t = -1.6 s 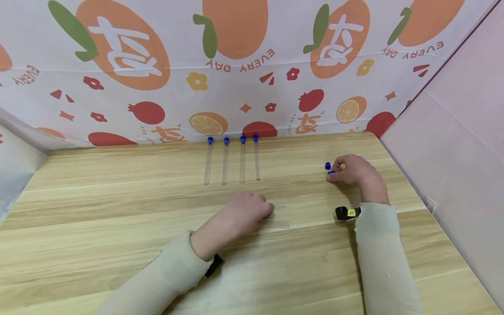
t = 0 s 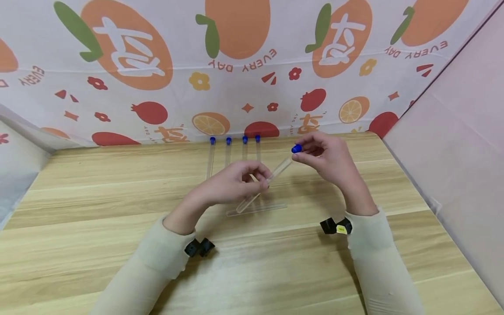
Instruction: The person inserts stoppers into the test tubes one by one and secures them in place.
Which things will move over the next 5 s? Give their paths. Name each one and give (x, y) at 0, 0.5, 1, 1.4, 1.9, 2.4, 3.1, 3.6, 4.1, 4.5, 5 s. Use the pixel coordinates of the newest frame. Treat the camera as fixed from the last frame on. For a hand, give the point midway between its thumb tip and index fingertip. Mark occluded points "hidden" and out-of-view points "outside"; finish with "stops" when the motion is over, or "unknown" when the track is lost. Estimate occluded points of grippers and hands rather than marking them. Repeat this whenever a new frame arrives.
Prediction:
blue stopper: (297, 149) (292, 153) (287, 147) (286, 140) (281, 144) (281, 146) (280, 147) (279, 150) (278, 152) (284, 148) (284, 144)
left hand: (256, 184) (255, 180) (257, 175) (262, 173) stops
right hand: (281, 152) (278, 154) (276, 146) (274, 137) (270, 141) (270, 143) (271, 147) (268, 149) (266, 151) (272, 143) (273, 142)

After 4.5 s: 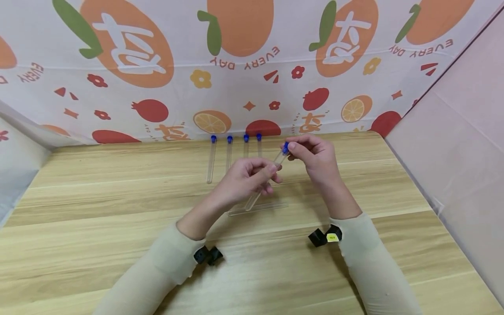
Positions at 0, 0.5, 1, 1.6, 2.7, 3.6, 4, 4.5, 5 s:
clear test tube: (265, 179) (265, 176) (270, 168) (267, 173) (265, 175) (269, 163) (274, 164) stops
blue stopper: (286, 148) (286, 144) (287, 144) (285, 149) (280, 143) (264, 133) (266, 136) (270, 140) (270, 140)
left hand: (265, 170) (263, 173) (261, 170) (262, 173) (259, 169) (258, 162) (264, 168) (268, 165) (271, 162)
right hand: (274, 143) (275, 142) (276, 140) (274, 146) (274, 140) (258, 162) (264, 164) stops

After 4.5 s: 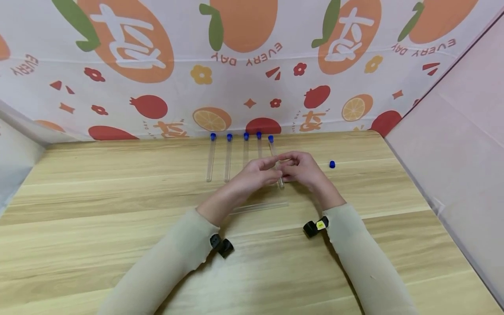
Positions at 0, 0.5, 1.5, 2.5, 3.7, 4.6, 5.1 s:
clear test tube: (276, 164) (276, 161) (273, 154) (269, 156) stops
left hand: (269, 164) (272, 160) (271, 156) (255, 178) (246, 209) (239, 214) (239, 211)
right hand: (266, 163) (265, 159) (262, 155) (306, 143) (319, 166) stops

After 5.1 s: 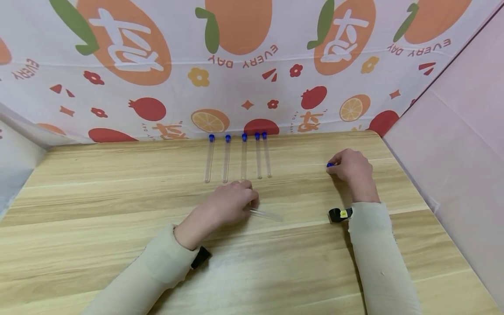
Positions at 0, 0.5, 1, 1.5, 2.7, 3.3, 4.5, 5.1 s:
clear test tube: (255, 212) (259, 205) (263, 182) (263, 179) (265, 175) (265, 172) (261, 176) (259, 174)
blue stopper: (330, 165) (316, 160) (299, 155) (292, 154) (287, 147) (284, 139) (279, 146) (278, 149)
left hand: (237, 211) (242, 205) (248, 187) (247, 182) (255, 180) (257, 175) (255, 175) (250, 176)
right hand: (316, 167) (302, 161) (282, 157) (279, 156) (276, 146) (271, 139) (267, 146) (265, 151)

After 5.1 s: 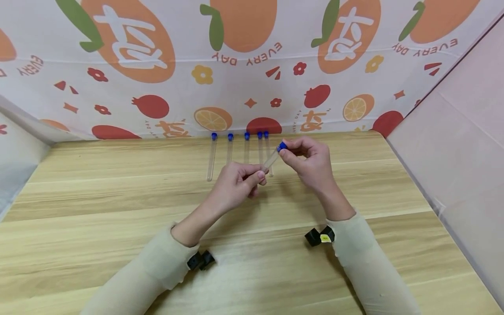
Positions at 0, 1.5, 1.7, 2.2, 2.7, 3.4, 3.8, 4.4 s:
clear test tube: (262, 171) (269, 165) (271, 169) (271, 168) (281, 155) (289, 158) stops
blue stopper: (282, 147) (289, 137) (287, 136) (278, 135) (277, 123) (287, 136) (286, 135) (281, 137)
left hand: (253, 174) (257, 171) (261, 173) (261, 167) (267, 153) (278, 153) (282, 155) (285, 157)
right hand: (268, 149) (277, 139) (274, 139) (270, 145) (271, 150) (276, 152) (279, 153) (278, 159)

